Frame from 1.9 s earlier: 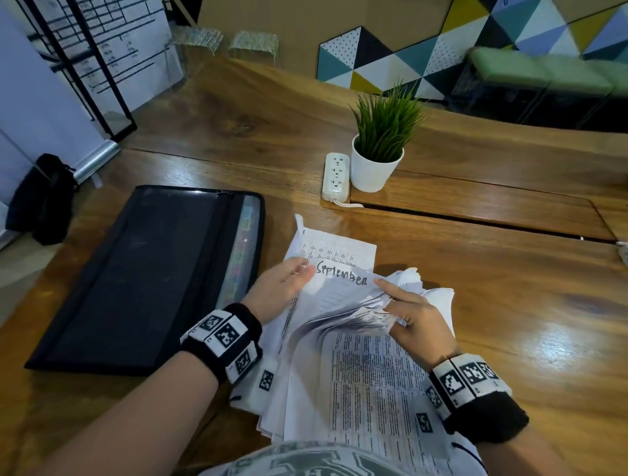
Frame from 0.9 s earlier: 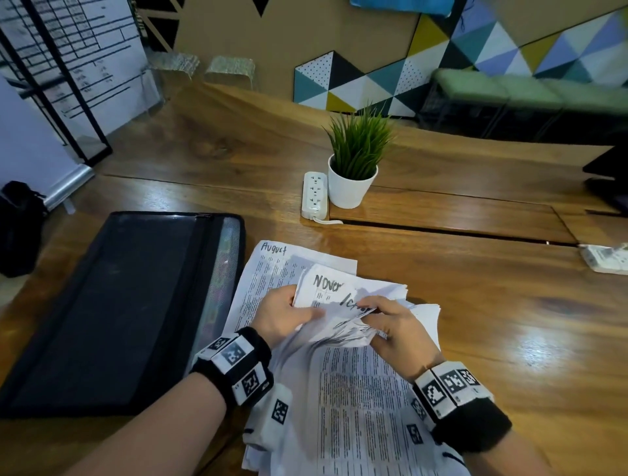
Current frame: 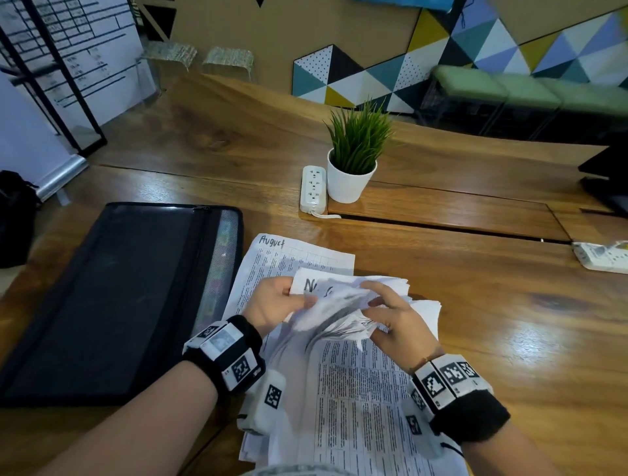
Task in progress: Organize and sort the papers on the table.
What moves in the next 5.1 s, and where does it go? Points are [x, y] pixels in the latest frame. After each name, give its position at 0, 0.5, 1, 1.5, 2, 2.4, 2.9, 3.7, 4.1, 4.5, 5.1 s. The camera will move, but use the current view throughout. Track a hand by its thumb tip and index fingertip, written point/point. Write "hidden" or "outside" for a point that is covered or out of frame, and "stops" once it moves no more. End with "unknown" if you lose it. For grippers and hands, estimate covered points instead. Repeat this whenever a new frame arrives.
stack of printed papers: [348, 371] [349, 371] [349, 370] [347, 369] [349, 370] [349, 368] [347, 368] [342, 362] [340, 364] [339, 366] [420, 430]
sheets labeled August: [280, 272] [280, 272] [280, 272] [280, 272] [280, 272] [280, 272] [286, 267] [280, 265] [258, 250] [194, 169] [335, 342]
left hand: [311, 298]/[313, 293] [310, 309]/[308, 290] [317, 296]/[312, 288] [287, 301]/[265, 267] [314, 323]/[317, 314] [301, 296]/[296, 297] [264, 265]/[270, 258] [262, 276]/[244, 265] [228, 204]/[229, 203] [119, 124]/[123, 120] [300, 284]/[300, 282]
right hand: [371, 334]/[359, 328] [374, 335]/[360, 327] [371, 334]/[358, 326] [375, 336]/[365, 334] [380, 338]/[368, 336] [392, 335]/[374, 325] [386, 334]/[370, 325] [380, 335]/[365, 326] [373, 329]/[358, 318] [380, 336]/[364, 319] [485, 362]/[449, 339]

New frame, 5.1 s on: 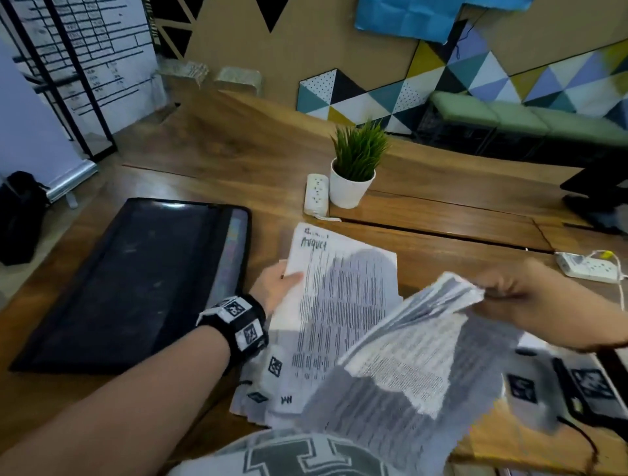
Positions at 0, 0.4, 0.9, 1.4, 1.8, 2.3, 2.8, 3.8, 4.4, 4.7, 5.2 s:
stack of printed papers: [407, 368] [349, 349] [336, 348] [333, 351] stops
sheets labeled August: [336, 319] [312, 288] hidden hidden hidden hidden hidden hidden hidden hidden hidden
left hand: [304, 274]/[304, 275] [304, 290]/[309, 291] [324, 309]/[320, 315] [298, 300]/[291, 303] [305, 286]/[307, 295] [306, 279]/[309, 276] [306, 284]/[305, 271] [309, 292]/[309, 295] [301, 290]/[300, 288] [308, 298]/[310, 297] [302, 293]/[301, 297]
right hand: [457, 307]/[433, 301] [349, 283]/[340, 275] [349, 292]/[339, 263] [352, 320]/[340, 321] [359, 315]/[337, 312] [358, 321]/[339, 316] [365, 324]/[348, 305] [365, 320]/[347, 306] [367, 325]/[348, 309] stops

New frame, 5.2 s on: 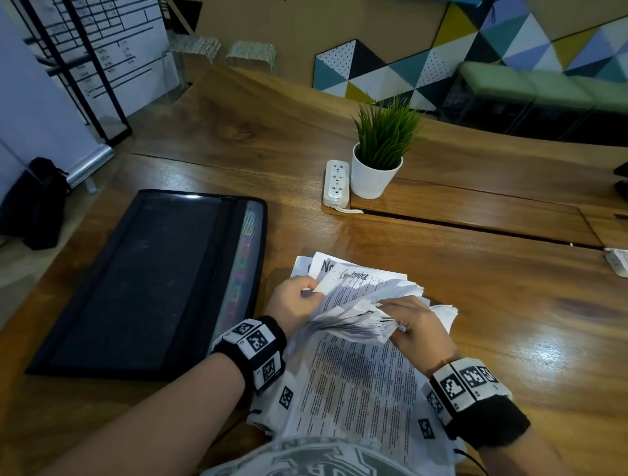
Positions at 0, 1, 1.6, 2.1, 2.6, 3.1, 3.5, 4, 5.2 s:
stack of printed papers: [353, 361] [354, 363] [356, 363] [369, 371] [374, 368] [356, 354] [356, 356] [357, 356] [363, 364]
September sheet with printed table: [348, 288] [346, 287] [279, 247] [235, 215] [336, 297] hidden hidden hidden hidden
left hand: [321, 294]/[320, 299] [321, 290]/[316, 295] [222, 192]/[224, 197] [153, 158]/[159, 162] [319, 291]/[319, 298] [306, 286]/[312, 279] [329, 306]/[327, 302] [317, 290]/[312, 275] [214, 236]/[225, 238]
right hand: [389, 332]/[369, 314] [392, 333]/[370, 314] [395, 331]/[374, 311] [436, 339]/[420, 342] [400, 305]/[398, 305] [367, 306]/[369, 284] [385, 321]/[373, 310] [387, 327]/[368, 311] [385, 319]/[366, 301]

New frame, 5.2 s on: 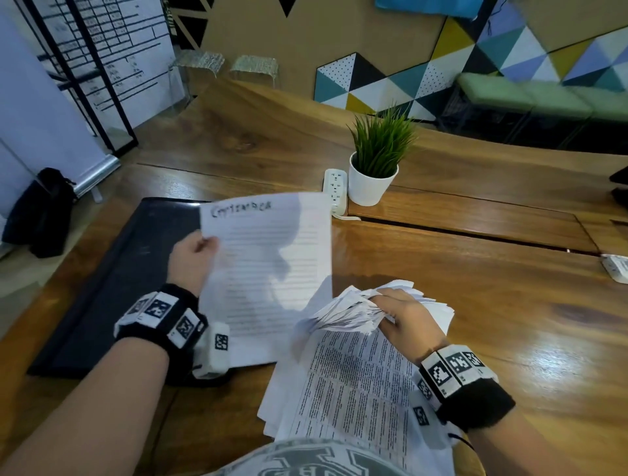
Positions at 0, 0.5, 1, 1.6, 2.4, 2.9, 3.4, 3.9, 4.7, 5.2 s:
stack of printed papers: [358, 368] [356, 366] [399, 373] [358, 360] [355, 362] [355, 362] [354, 364] [355, 363] [357, 365] [355, 369]
September sheet with printed text: [267, 280] [209, 240] [333, 318] hidden hidden hidden hidden hidden hidden hidden
left hand: [214, 242]/[224, 244] [151, 215]/[157, 218] [309, 283]/[314, 287] [327, 317]/[338, 308] [335, 306]/[341, 302] [322, 277]/[334, 301] [321, 302]/[324, 304] [323, 290]/[322, 288] [320, 291]/[314, 283] [326, 313]/[322, 293]
right hand: [380, 323]/[361, 305] [400, 329]/[386, 326] [437, 313]/[424, 306] [373, 314]/[369, 277] [386, 330]/[363, 319] [387, 335]/[358, 315] [391, 338]/[363, 319] [391, 336]/[369, 320] [395, 338]/[370, 311] [399, 346]/[371, 322]

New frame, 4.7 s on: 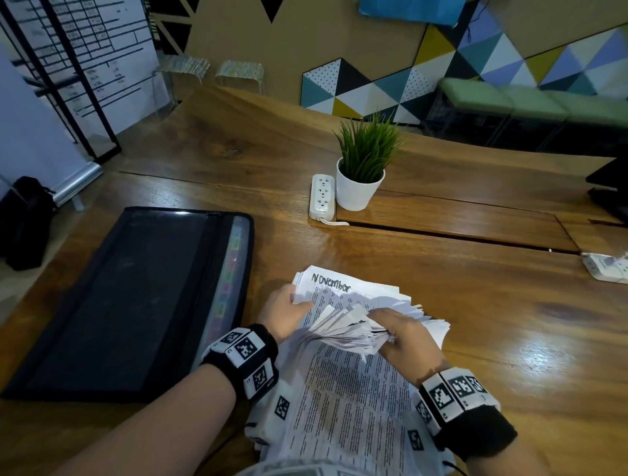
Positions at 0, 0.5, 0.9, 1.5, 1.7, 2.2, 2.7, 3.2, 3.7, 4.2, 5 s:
stack of printed papers: [348, 373] [346, 377] [346, 377] [346, 378] [348, 378] [349, 380] [345, 377] [346, 380] [369, 394] [356, 383] [343, 380]
sheets labeled October: hidden hidden hidden [303, 289] [303, 289] [311, 289] [272, 277] [246, 191] [327, 314] [347, 301] [285, 274]
left hand: [309, 299]/[303, 290] [316, 321]/[312, 301] [314, 315]/[315, 325] [297, 315]/[309, 329] [286, 330]/[303, 333] [307, 327]/[291, 302] [233, 245]/[232, 252] [185, 168]/[179, 161] [303, 282]/[304, 278] [313, 319]/[325, 317] [257, 252]/[272, 243]
right hand: [386, 344]/[360, 317] [390, 352]/[362, 329] [385, 351]/[361, 329] [380, 349]/[361, 332] [382, 350]/[361, 332] [390, 351]/[365, 329] [391, 352]/[364, 324] [392, 351]/[361, 321] [454, 366]/[428, 360] [409, 364]/[382, 348] [384, 339]/[356, 320]

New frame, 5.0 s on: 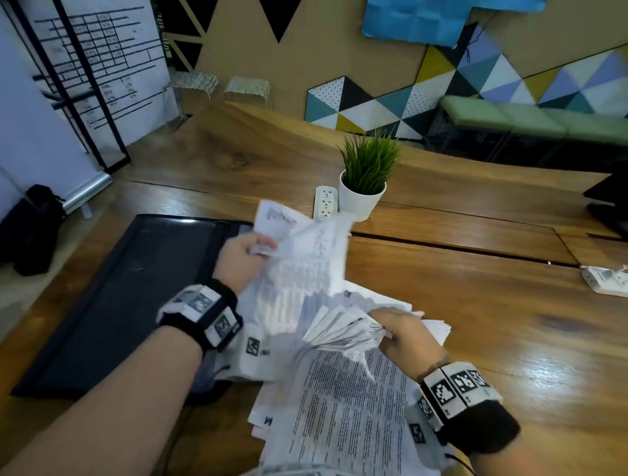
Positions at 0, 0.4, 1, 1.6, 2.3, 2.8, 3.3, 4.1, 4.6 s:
stack of printed papers: [343, 385] [341, 381] [391, 389] [388, 403] [353, 380] [356, 380] [355, 381] [356, 383] hidden
sheets labeled October: [289, 280] [232, 202] [331, 306] [329, 295] hidden hidden hidden hidden hidden
sheets labeled November: [365, 297] [365, 297] [365, 297] [365, 297] [365, 297] [325, 291] [330, 286] [313, 277] [262, 198]
left hand: [262, 259]/[277, 250] [192, 176]/[192, 158] [301, 288]/[292, 267] [290, 272]/[293, 261] [327, 334]/[338, 337] [304, 325]/[305, 331] [325, 325]/[319, 323] [273, 296]/[277, 300] [200, 203]/[203, 200]
right hand: [384, 345]/[358, 327] [406, 357]/[370, 347] [456, 324]/[440, 318] [438, 348]/[421, 366] [403, 337]/[370, 312] [410, 357]/[380, 341] [411, 358]/[381, 343] [414, 358]/[385, 348] unknown

